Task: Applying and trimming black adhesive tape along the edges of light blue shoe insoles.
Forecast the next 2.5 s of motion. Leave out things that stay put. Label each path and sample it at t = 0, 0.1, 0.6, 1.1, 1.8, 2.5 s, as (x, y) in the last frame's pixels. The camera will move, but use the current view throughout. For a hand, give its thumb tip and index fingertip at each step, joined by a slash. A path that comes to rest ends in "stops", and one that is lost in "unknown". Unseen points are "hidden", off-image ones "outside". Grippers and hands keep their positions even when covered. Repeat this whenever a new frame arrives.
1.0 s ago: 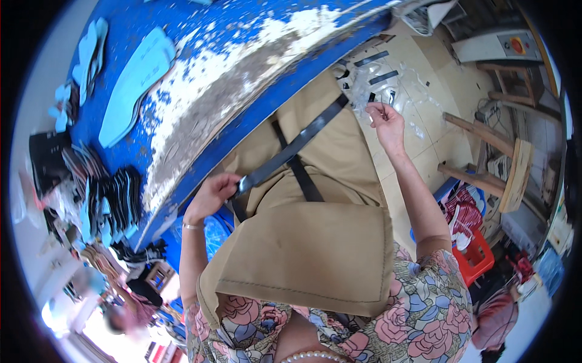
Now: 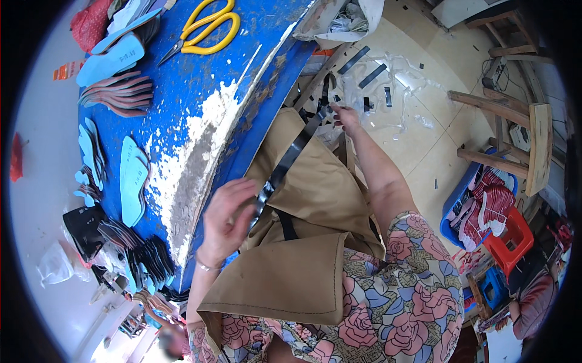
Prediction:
black tape strip: (289, 158) (295, 152) (323, 122) (347, 124) (199, 263) (199, 263)
black tape strip: (326, 91) (327, 93) (400, 100) hidden (164, 261) (200, 222)
left hand: (251, 207)/(255, 189) (273, 197)/(280, 178) (322, 163)/(316, 143) (346, 160)/(342, 139) (98, 258)/(89, 246) (210, 237)/(164, 200)
right hand: (330, 106)/(335, 111) (324, 107)/(331, 111) (430, 103)/(426, 104) unknown

